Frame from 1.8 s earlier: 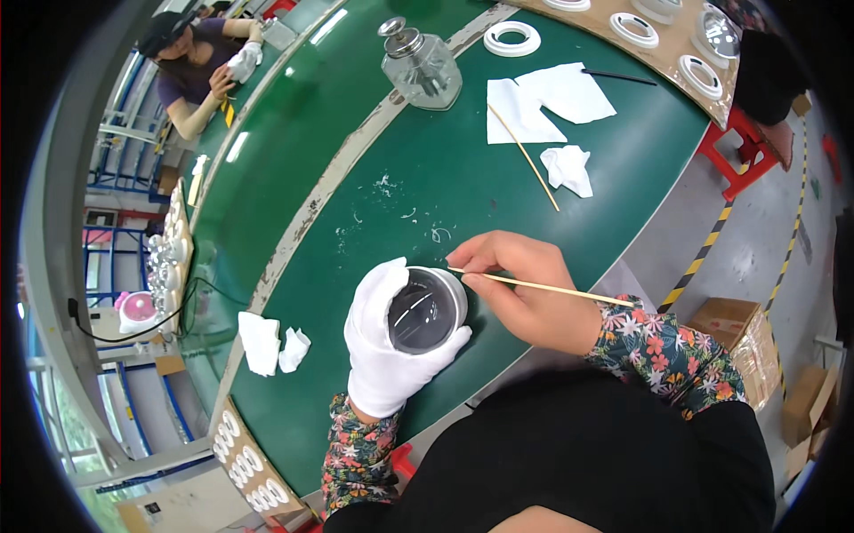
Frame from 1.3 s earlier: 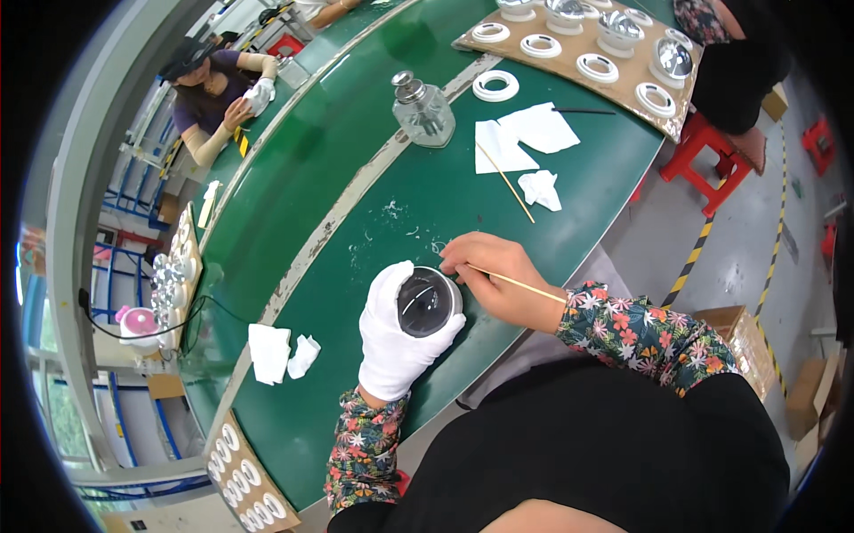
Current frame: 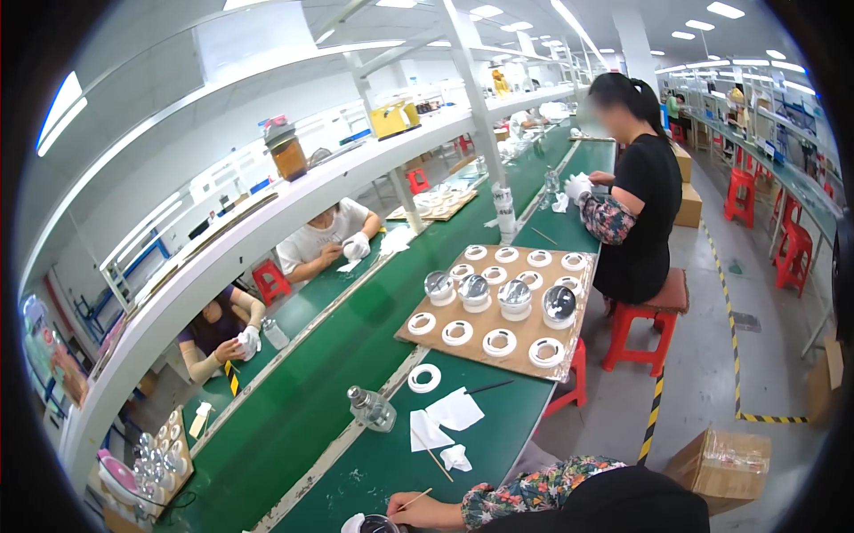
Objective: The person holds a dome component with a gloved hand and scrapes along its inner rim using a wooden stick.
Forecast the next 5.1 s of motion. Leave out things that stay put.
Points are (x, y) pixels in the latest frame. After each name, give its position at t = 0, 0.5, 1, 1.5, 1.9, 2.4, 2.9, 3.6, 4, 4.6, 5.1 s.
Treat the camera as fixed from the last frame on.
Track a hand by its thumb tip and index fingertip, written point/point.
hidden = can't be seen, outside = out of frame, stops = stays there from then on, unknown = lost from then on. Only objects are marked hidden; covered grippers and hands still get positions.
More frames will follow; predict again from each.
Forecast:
clear dome component with white rim: (376, 525) (374, 525) (381, 532) outside outside stops
thin wooden stick: (411, 501) (391, 504) (400, 516) (404, 521) (412, 530) (438, 524) (461, 510) (446, 524) (432, 531) outside (456, 487)
left hand: (409, 532)/(369, 518) (406, 528)/(364, 509) (410, 532)/(367, 516) outside/(370, 519) outside/(373, 521) outside/(377, 515) outside/(375, 517) stops
right hand: (390, 518)/(393, 519) (390, 511)/(397, 509) (401, 521)/(405, 515) (404, 525)/(411, 519) (406, 526)/(406, 522) (414, 517)/(421, 513) (414, 509)/(417, 507) (412, 522)/(411, 518) (411, 519)/(415, 519) (416, 522)/(414, 520) (410, 499)/(423, 508)

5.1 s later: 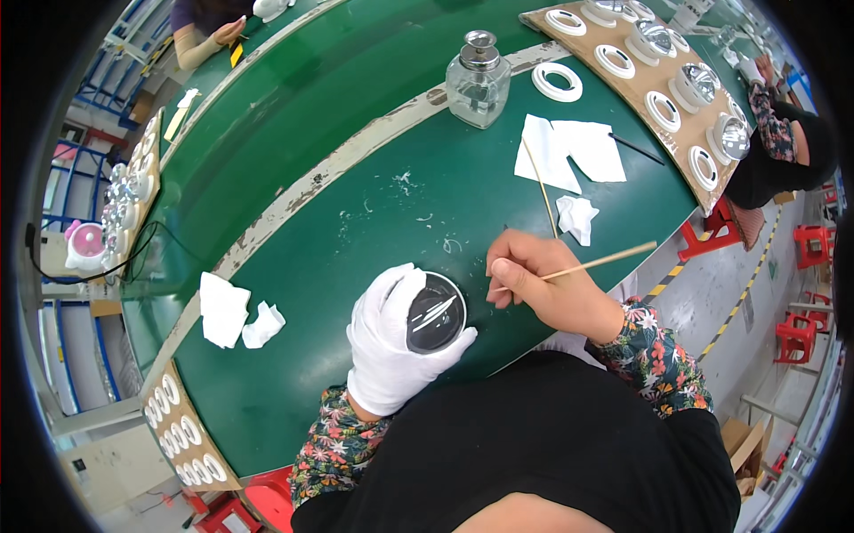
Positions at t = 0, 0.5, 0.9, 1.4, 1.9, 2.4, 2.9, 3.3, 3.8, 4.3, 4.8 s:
thin wooden stick: (574, 269) (559, 261) (550, 280) (546, 317) (536, 341) (534, 340) (538, 347) (538, 348) (536, 342) (531, 327) (541, 336)
right hand: (495, 259)/(500, 276) (499, 268)/(504, 276) (491, 292)/(495, 285) (488, 306)/(493, 304) (480, 306)/(486, 307) (480, 308)/(483, 309) (486, 318)/(490, 317) (486, 318)/(491, 318) (483, 308)/(485, 307) (480, 293)/(480, 292) (485, 311)/(489, 309)

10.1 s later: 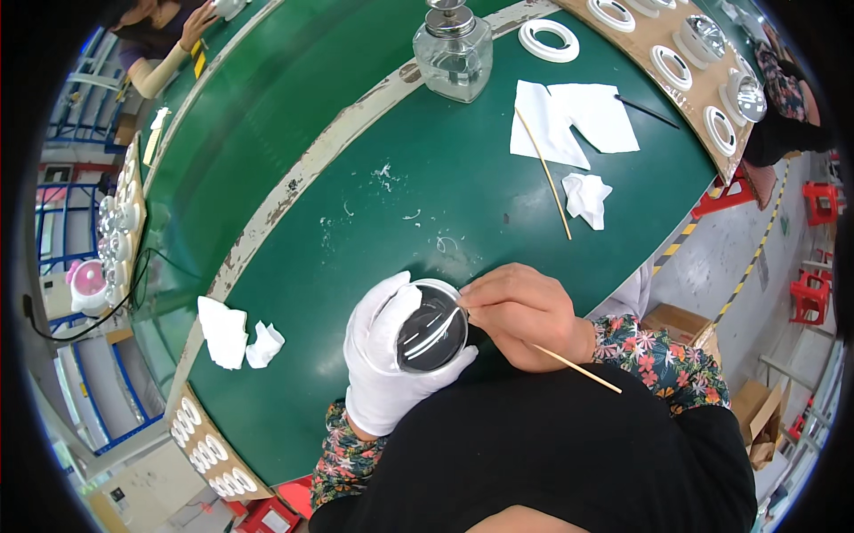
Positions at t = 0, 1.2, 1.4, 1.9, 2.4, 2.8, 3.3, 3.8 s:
thin wooden stick: (542, 349) (545, 349) (555, 342) (547, 334) (515, 344) (516, 358) (544, 327) (536, 241)
right hand: (482, 316)/(482, 315) (488, 319)/(485, 319) (494, 309)/(491, 312) (489, 295)/(472, 289) (487, 295)/(485, 294) (485, 305)/(491, 302) (488, 296)/(487, 293) (486, 298)/(480, 296)

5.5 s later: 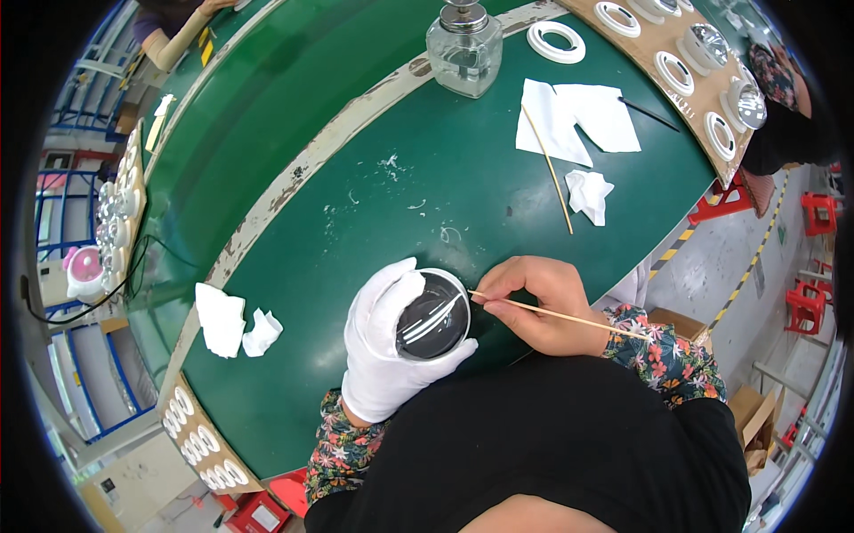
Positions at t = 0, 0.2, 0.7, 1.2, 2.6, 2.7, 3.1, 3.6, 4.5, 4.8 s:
thin wooden stick: (559, 316) (556, 320) (556, 328) (554, 330) (552, 333) (553, 333) (554, 330) (555, 336) (553, 337) (543, 339)

